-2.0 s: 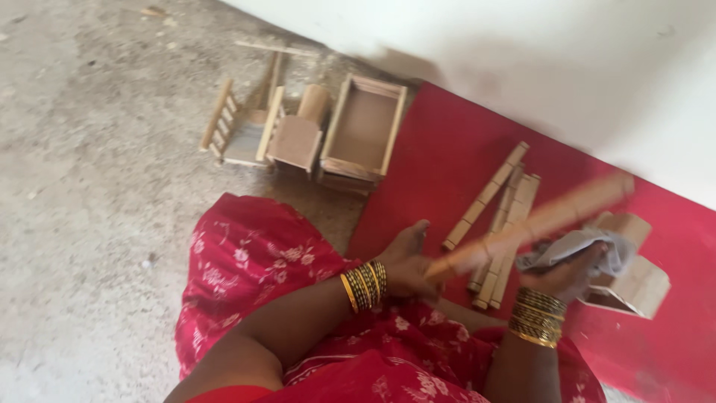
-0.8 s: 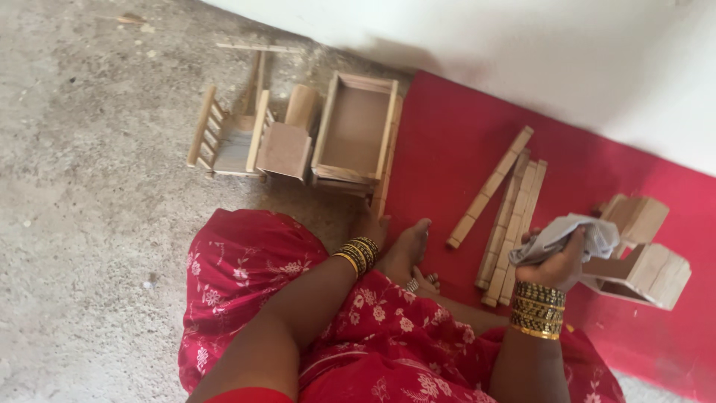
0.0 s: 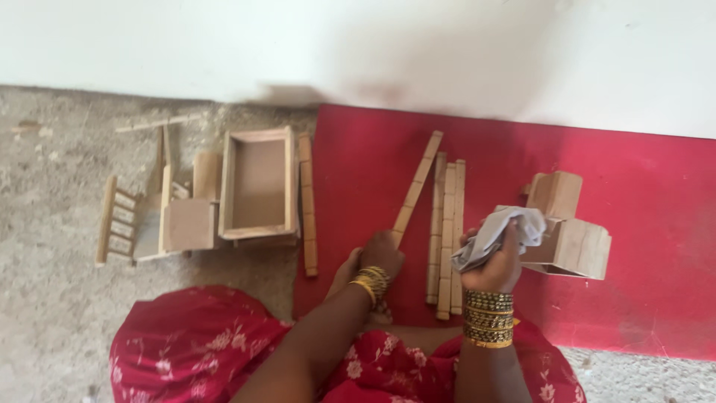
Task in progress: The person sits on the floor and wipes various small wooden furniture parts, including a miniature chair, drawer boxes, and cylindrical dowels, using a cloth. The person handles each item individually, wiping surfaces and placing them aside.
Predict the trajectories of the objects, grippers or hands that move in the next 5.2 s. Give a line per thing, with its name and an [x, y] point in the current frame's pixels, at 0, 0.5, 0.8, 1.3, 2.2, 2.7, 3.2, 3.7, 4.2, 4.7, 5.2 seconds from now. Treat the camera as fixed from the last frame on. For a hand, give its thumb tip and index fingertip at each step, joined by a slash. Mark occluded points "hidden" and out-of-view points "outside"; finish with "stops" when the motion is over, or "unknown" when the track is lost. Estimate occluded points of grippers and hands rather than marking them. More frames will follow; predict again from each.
grey striped cloth: [500, 233] [389, 242] [486, 220] [446, 219] [462, 223] [601, 256] [577, 252] [576, 252] [558, 242] [430, 212] [518, 210]
notched wooden stick: [415, 193] [426, 198] [434, 278] [418, 274] [325, 195] [321, 203] stops
notched wooden stick: [436, 227] [436, 227] [436, 227] [436, 227] [436, 227] [436, 227] [436, 227] [436, 224] [407, 216] [430, 199] [453, 270]
left hand: [399, 251]/[390, 239] [393, 297]/[386, 267] [388, 341]/[386, 305] [372, 339]/[365, 254] [328, 245]/[307, 214] [362, 246]/[354, 225] [428, 286]/[413, 247] [429, 297]/[433, 249] [387, 250]/[380, 229] [403, 257]/[403, 238] [406, 327]/[401, 297]
right hand: [515, 222]/[498, 216] [397, 235]/[398, 229] [487, 217]/[487, 205] [463, 215]/[429, 204] [484, 220]/[468, 215] [639, 263]/[623, 238] [618, 256]/[599, 231] [617, 257]/[599, 231] [591, 247]/[572, 227] [404, 224]/[402, 220] [484, 212]/[476, 212]

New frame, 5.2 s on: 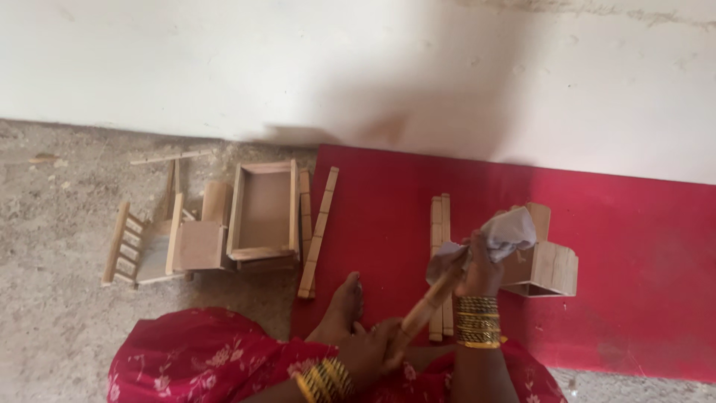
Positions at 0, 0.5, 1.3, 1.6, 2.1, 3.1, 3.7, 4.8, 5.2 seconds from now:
grey striped cloth: [498, 237] [438, 235] [494, 241] [419, 255] [438, 255] [413, 259] [416, 257] [562, 268] [553, 271]
notched wooden stick: [442, 289] [412, 277] [446, 292] [413, 261] [418, 269] [404, 267] [404, 265] [308, 227] [308, 227]
left hand: [399, 352]/[393, 323] [394, 337]/[388, 309] [405, 358]/[403, 348] [394, 326]/[389, 310] [385, 313]/[408, 321] [385, 331]/[374, 279] [390, 329]/[372, 286] [371, 277]/[376, 245] [436, 325]/[426, 303]
right hand: [468, 240]/[461, 241] [441, 245]/[416, 247] [480, 238]/[476, 237] [409, 262]/[408, 263] [450, 254]/[457, 247] [403, 271]/[402, 261] [397, 273]/[403, 259] [593, 269]/[573, 252] [584, 270]/[569, 253]

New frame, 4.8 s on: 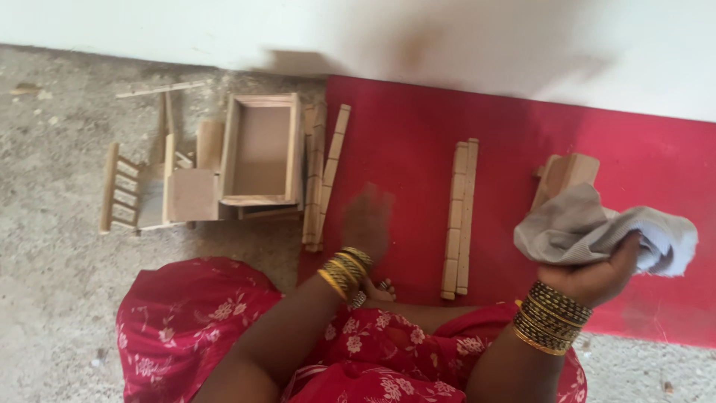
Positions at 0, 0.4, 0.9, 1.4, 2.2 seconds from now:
grey striped cloth: [602, 232] [590, 234] [537, 220] [505, 196] [571, 210]
notched wooden stick: [454, 221] [444, 214] [421, 195] [479, 226] [476, 257]
left hand: [383, 228]/[390, 195] [448, 278]/[440, 254] [409, 225]/[404, 212] [433, 286]/[430, 250] [387, 272]/[366, 228]
right hand: [639, 236]/[618, 214] [629, 236]/[614, 215] [565, 211]/[555, 198] [482, 205]/[490, 189] [576, 202]/[571, 190]

